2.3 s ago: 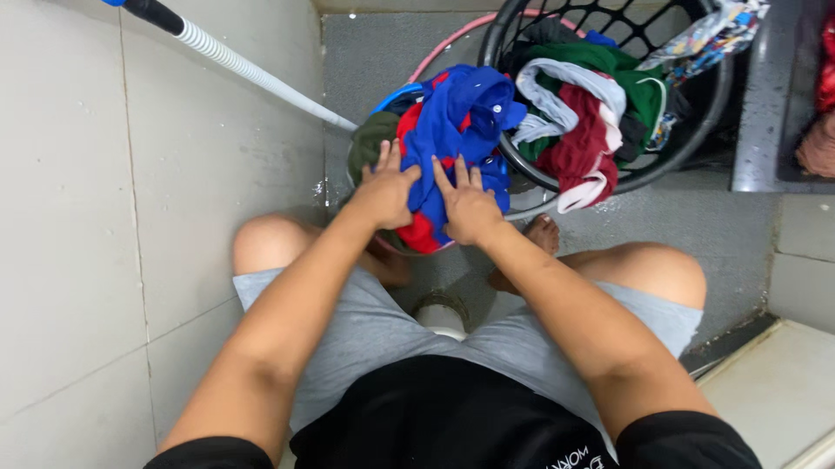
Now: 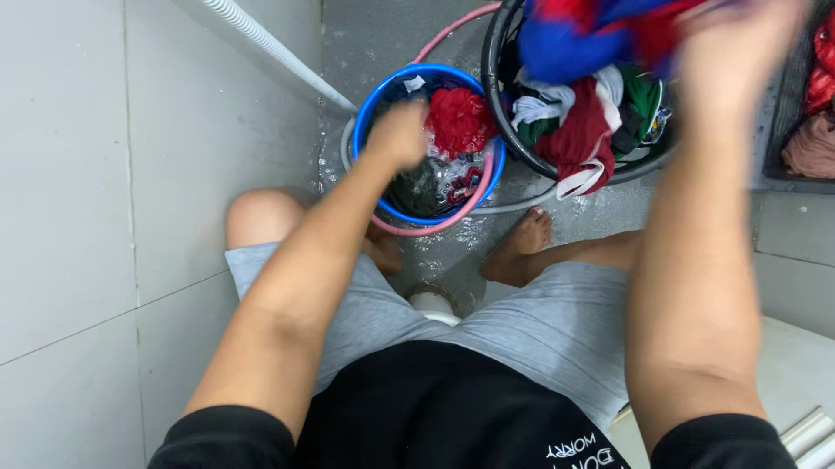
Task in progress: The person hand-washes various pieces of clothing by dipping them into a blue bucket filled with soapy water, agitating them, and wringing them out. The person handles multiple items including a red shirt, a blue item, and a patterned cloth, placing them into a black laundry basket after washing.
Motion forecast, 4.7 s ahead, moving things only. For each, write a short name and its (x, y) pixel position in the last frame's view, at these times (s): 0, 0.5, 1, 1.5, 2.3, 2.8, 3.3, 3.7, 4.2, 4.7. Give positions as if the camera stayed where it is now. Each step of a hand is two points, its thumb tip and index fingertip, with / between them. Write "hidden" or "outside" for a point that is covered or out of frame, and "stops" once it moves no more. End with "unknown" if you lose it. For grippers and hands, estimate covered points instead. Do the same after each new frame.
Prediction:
olive green garment: (415, 182) (420, 194) (487, 113) (448, 116) (481, 98) (433, 116) (466, 79) (513, 68) (470, 90) (412, 163)
left hand: (430, 133)/(426, 112) (455, 166)/(453, 166) (392, 179)/(403, 141) (426, 86)/(429, 81) (414, 100)/(426, 91) (350, 22)/(364, 38) (416, 13)/(412, 9) (415, 114)/(428, 52) (372, 70)/(372, 60) (404, 120)/(397, 97)
right hand: (679, 39)/(665, 0) (442, 175)/(436, 148) (552, 34)/(531, 55) (468, 119)/(466, 64) (598, 4)/(613, 7) (476, 101)/(476, 81) (474, 109)/(486, 54) (539, 70)/(534, 31) (554, 49)/(523, 40) (428, 137)/(434, 97)

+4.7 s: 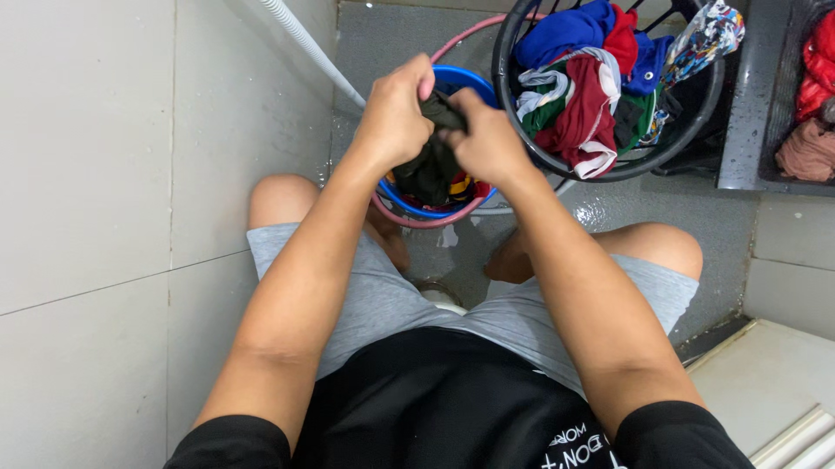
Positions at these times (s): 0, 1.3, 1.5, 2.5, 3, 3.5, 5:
olive green garment: (433, 150) (450, 115) (460, 89) (446, 181) (443, 199) (485, 36) hidden
left hand: (424, 114)/(420, 92) (430, 80)/(416, 55) (440, 81)/(423, 67) (434, 219)/(431, 208) (436, 197)/(434, 188) (474, 36)/outside (436, 231)/(435, 229)
right hand: (445, 132)/(451, 96) (483, 83)/(475, 67) (515, 86)/(522, 35) (439, 215)/(448, 189) (450, 187)/(453, 184) (489, 62)/(494, 29) (445, 196)/(444, 183)

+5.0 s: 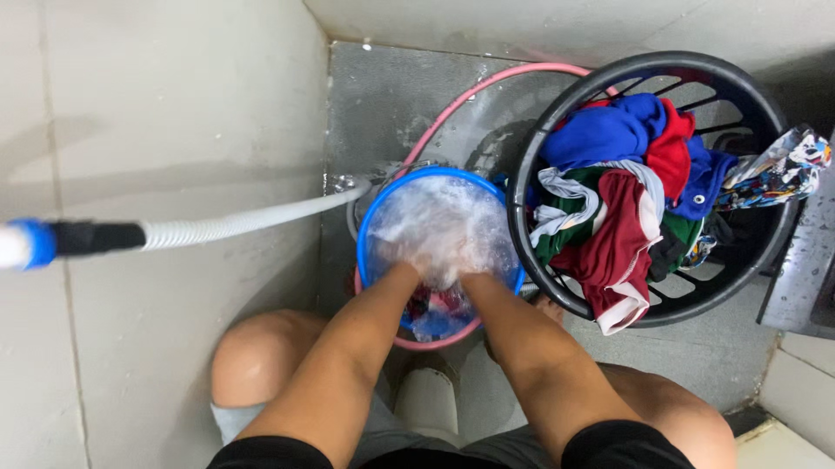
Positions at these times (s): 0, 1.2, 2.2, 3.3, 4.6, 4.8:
olive green garment: hidden outside (488, 245) (479, 310) hidden hidden
left hand: (428, 267)/(428, 259) (497, 254)/(464, 203) (421, 222)/(450, 199) (505, 383)/(533, 362) (435, 255)/(440, 205) (421, 268)/(422, 227)
right hand: (439, 248)/(441, 226) outside (554, 268)/(531, 226) (451, 307)/(457, 272) outside (587, 259)/(599, 233)

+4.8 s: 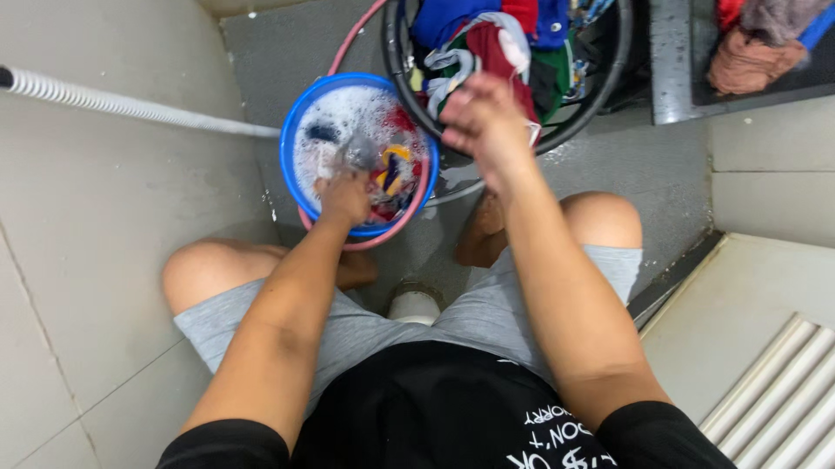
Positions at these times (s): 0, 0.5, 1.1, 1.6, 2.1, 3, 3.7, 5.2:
red garment: (399, 120) (354, 118) (366, 91) (388, 156) (387, 140) (391, 91) (382, 142) (421, 165)
left hand: (377, 205)/(366, 173) (364, 132)/(346, 134) (325, 110)/(297, 102) (389, 205)/(382, 175) (359, 189)/(365, 137) (322, 100)/(302, 80) (360, 210)/(358, 131) unknown
right hand: (468, 102)/(473, 84) (374, 170)/(371, 121) (376, 85)/(386, 62) (407, 183)/(402, 163) (397, 156)/(400, 136) (467, 58)/(454, 43) (394, 133)/(395, 100) (407, 118)/(411, 127)

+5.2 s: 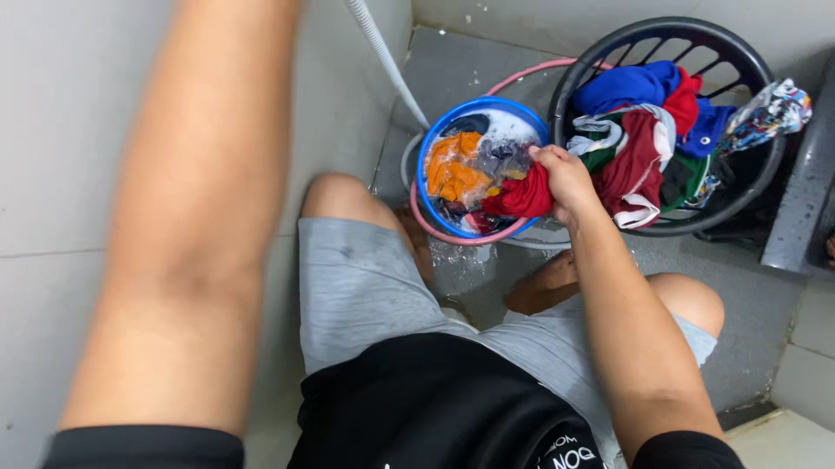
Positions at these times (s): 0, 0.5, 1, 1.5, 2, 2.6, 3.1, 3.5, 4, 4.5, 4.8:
red garment: (524, 193) (524, 198) (524, 180) (695, 148) outside stops
orange garment: (454, 167) (454, 167) (454, 167) (454, 167) (454, 167) (500, 85) (485, 165) (481, 183) (477, 200) (479, 160) (484, 155)
right hand: (535, 149)/(534, 157) (532, 156)/(533, 166) (556, 139)/(540, 146) (739, 149)/(735, 143) (783, 187)/(767, 180) (507, 130)/(519, 117) (511, 146)/(522, 139) (468, 219)/(472, 215) (476, 226)/(484, 226) (474, 214)/(490, 194) (457, 237)/(460, 224)

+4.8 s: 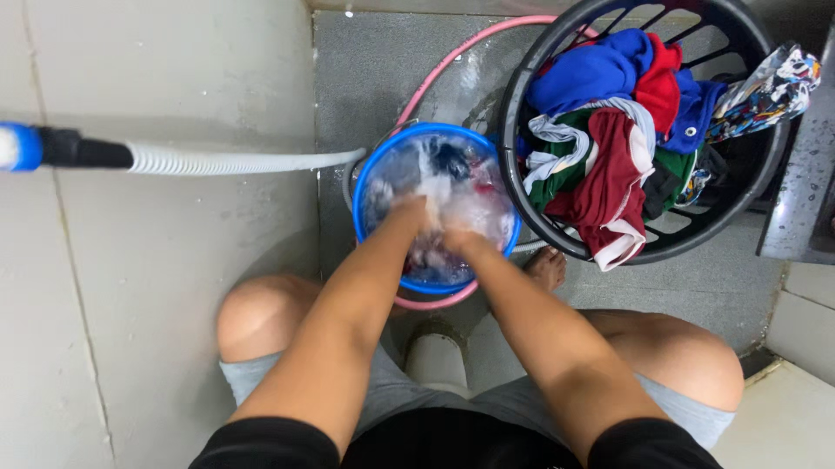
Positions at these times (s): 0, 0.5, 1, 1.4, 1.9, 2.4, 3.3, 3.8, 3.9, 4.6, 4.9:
orange garment: (445, 180) (452, 211) (526, 218) (491, 241) (536, 335) (450, 266) (824, 299) outside hidden hidden hidden
dark green and black garment: hidden hidden hidden hidden hidden hidden hidden (460, 222) (449, 241) (446, 288) (449, 190)
left hand: (428, 231)/(433, 205) (463, 204)/(438, 155) (510, 219)/(486, 146) (445, 212)/(459, 189) (520, 331)/(534, 340) (495, 321)/(505, 305) (408, 234)/(417, 206) (463, 233)/(431, 218) (466, 236)/(430, 233) (344, 256)/(298, 230) (422, 193)/(404, 180)
right hand: (436, 234)/(438, 216) (475, 236)/(472, 226) (516, 262)/(567, 208) (535, 217)/(534, 183) (565, 193)/(495, 219) (449, 259)/(447, 225) unknown

